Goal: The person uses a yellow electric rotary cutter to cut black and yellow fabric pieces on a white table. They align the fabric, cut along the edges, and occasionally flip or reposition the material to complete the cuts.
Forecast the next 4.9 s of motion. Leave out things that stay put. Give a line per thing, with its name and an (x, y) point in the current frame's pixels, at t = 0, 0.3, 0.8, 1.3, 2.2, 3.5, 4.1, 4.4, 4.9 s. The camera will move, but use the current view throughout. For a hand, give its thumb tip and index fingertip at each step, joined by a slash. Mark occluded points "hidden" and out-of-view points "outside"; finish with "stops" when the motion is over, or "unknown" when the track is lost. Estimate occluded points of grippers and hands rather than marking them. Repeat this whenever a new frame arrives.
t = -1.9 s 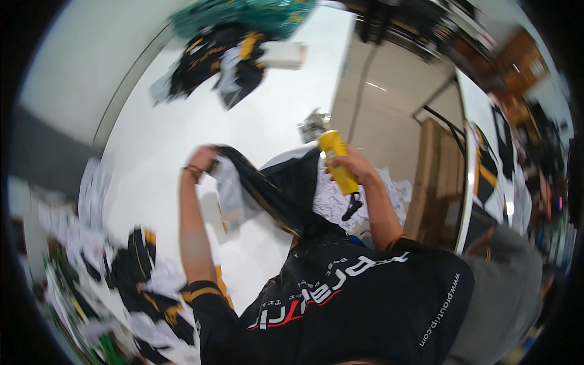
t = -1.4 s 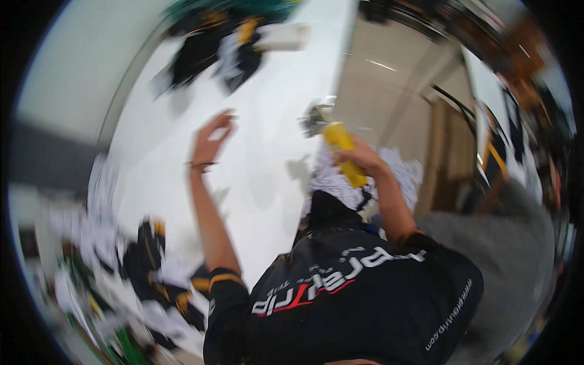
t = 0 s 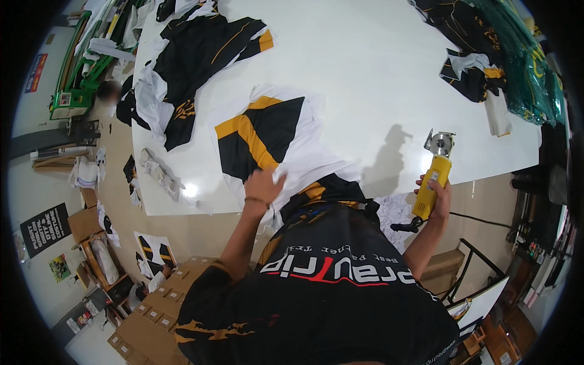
yellow electric rotary cutter: (434, 178) (428, 171) (426, 185) (410, 176) (394, 166) (390, 144) (389, 115) (389, 101) (417, 135)
black sleeve piece with yellow stripes: (324, 193) (326, 188) (353, 85) (319, 96) (302, 117) (293, 114) (290, 107) (289, 105) (296, 119)
black sleeve piece with yellow stripes: (258, 137) (273, 111) outside (315, 1) (292, 25) (292, 25) (292, 25) (292, 25) (305, 20)
left hand: (290, 180)/(274, 170) (334, 130)/(323, 92) (369, 34)/(355, 10) (320, 123)/(305, 90) (303, 143)/(295, 126) (302, 143)/(296, 129) (303, 144)/(296, 130) (318, 146)/(311, 130) (353, 185)/(354, 159)
right hand: (430, 180)/(431, 170) (423, 175)/(426, 163) (420, 189)/(425, 177) (403, 188)/(411, 169) (390, 176)/(400, 157) (384, 154)/(394, 138) (383, 124)/(393, 111) (384, 109)/(393, 98) (413, 143)/(417, 132)

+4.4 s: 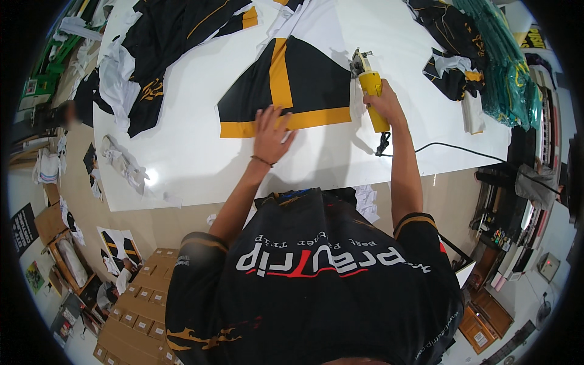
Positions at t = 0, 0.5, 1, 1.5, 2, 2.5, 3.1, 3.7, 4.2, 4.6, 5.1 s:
yellow electric rotary cutter: (371, 91) (397, 127) (394, 158) (390, 169) (377, 158) (369, 163) (366, 149) (365, 151) (361, 143) (353, 132) (345, 107)
black sleeve piece with yellow stripes: (285, 87) (285, 100) (289, 127) (279, 107) (270, 112) (263, 118) stops
black sleeve piece with yellow stripes: (290, 3) outside (316, 12) (316, 3) stops
left hand: (295, 132)/(289, 115) (329, 172)/(330, 146) (279, 90)/(269, 71) (285, 22)/(271, 9) (254, 138)/(224, 111) (274, 167)/(258, 146) (270, 165)/(264, 152) stops
right hand: (366, 99)/(375, 89) (393, 135)/(396, 124) (388, 168)/(392, 150) (383, 182)/(391, 162) (373, 172)/(376, 152) (368, 179)/(375, 153) (367, 165)/(371, 139) (367, 166)/(369, 141) (361, 158)/(366, 133) (351, 146)/(357, 123) (343, 121)/(348, 97)

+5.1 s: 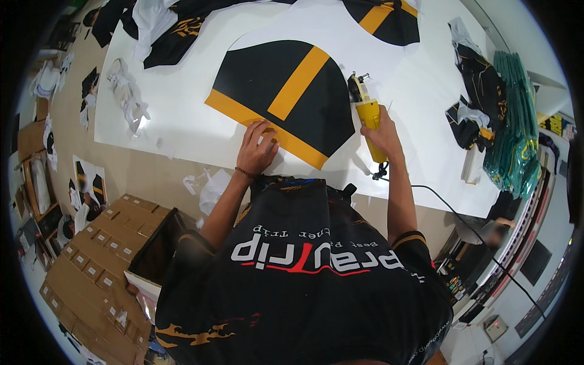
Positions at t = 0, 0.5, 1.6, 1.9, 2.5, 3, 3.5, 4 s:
yellow electric rotary cutter: (369, 117) (370, 94) (342, 48) (326, 40) (281, 40) (271, 27) (393, 76) (379, 135)
black sleeve piece with yellow stripes: (286, 98) (286, 100) (286, 98) (286, 98) (288, 98) (286, 98) (264, 100) (245, 111)
left hand: (276, 143)/(275, 133) (273, 142)/(271, 130) (272, 140)/(267, 129) (274, 140)/(268, 129) (276, 138)/(270, 127) (278, 135)/(266, 121) (252, 115)/(223, 78) (290, 122)/(278, 93)
right hand: (363, 129)/(374, 109) (368, 107)/(374, 85) (351, 62)/(342, 38) (338, 54)/(324, 29) (293, 51)/(277, 30) (277, 38)/(277, 22) (390, 87)/(388, 78) (373, 150)/(373, 132)

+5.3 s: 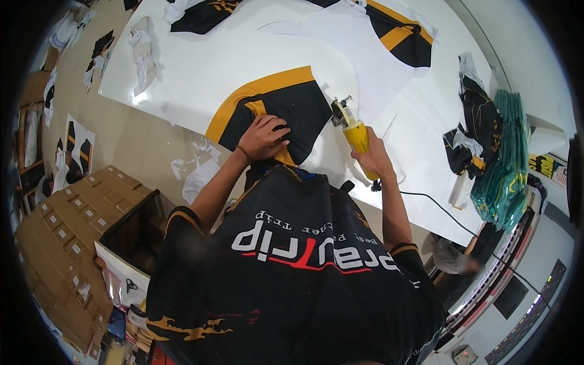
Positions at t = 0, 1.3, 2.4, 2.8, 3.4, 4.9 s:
yellow electric rotary cutter: (356, 137) (338, 83) (415, 184) (408, 213) (402, 198) (403, 200)
black sleeve piece with yellow stripes: (274, 114) (275, 115) (292, 89) (490, 155) stops
black sleeve piece with yellow stripes: (400, 34) (400, 34) (400, 34) (400, 34) (343, 56) (401, 83)
left hand: (286, 142)/(288, 132) (287, 142)/(290, 132) (282, 72)/(279, 74) (431, 131)/(448, 111) (245, 109)/(257, 80) (313, 64)/(316, 57)
right hand: (353, 152)/(363, 129) (334, 96)/(346, 82) (411, 184)/(411, 179) (405, 214)/(406, 209) (399, 199)/(401, 192) (398, 202)/(402, 193)

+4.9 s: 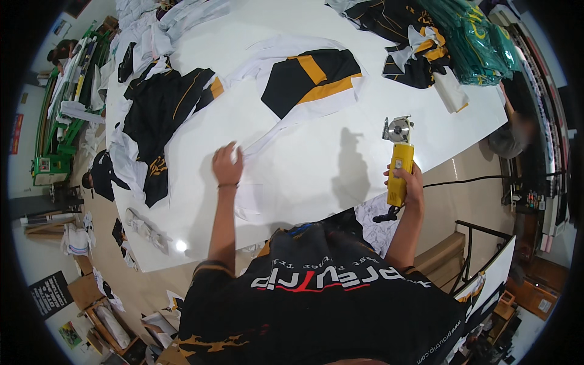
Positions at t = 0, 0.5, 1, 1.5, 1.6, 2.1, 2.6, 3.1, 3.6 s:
yellow electric rotary cutter: (400, 164) (397, 171) (394, 165) (396, 170) (397, 169) (386, 179) (378, 177) (376, 169) (368, 151)
black sleeve piece with yellow stripes: (312, 80) (299, 97) (273, 157) (301, 107) (304, 99) (293, 131) stops
left hand: (240, 148)/(236, 143) (290, 171)/(279, 141) (282, 111)/(266, 96) (333, 62)/(322, 47) (334, 97)/(325, 77) (309, 192)/(293, 157) (301, 196)/(298, 184) stops
right hand: (396, 171)/(396, 159) (394, 179)/(394, 164) (390, 174)/(390, 160) (391, 179)/(392, 165) (392, 177)/(393, 163) (384, 190)/(386, 176) (377, 189)/(385, 173) (374, 182)/(382, 165) (365, 163)/(373, 150)

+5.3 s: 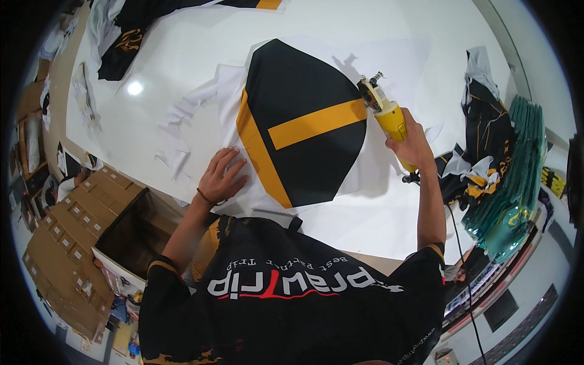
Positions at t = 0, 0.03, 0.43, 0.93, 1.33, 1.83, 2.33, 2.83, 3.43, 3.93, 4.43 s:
yellow electric rotary cutter: (391, 120) (390, 118) (380, 89) (319, 43) (377, 65) (380, 220) (354, 291) (345, 280) (338, 259) (321, 232) (316, 218)
black sleeve piece with yellow stripes: (301, 125) (301, 125) (303, 125) (301, 126) (304, 127) (277, 116) (339, 167) (282, 149) (286, 123) (249, 140) (245, 140)
left hand: (243, 175)/(244, 160) (244, 176)/(244, 160) (247, 175)/(245, 161) (252, 173)/(247, 158) (289, 157)/(276, 124) (262, 128)/(250, 83) (354, 196)/(379, 178) (271, 161)/(305, 120) (350, 144)/(363, 107) (251, 169)/(251, 126) (244, 158)/(242, 120)
right hand: (390, 140)/(395, 112) (390, 138)/(395, 110) (383, 109)/(382, 79) (326, 62)/(324, 34) (370, 78)/(372, 61) (372, 227)/(384, 212) (346, 293)/(359, 285) (337, 283)/(350, 272) (326, 265)/(343, 252) (311, 243)/(330, 228) (306, 230)/(327, 217)

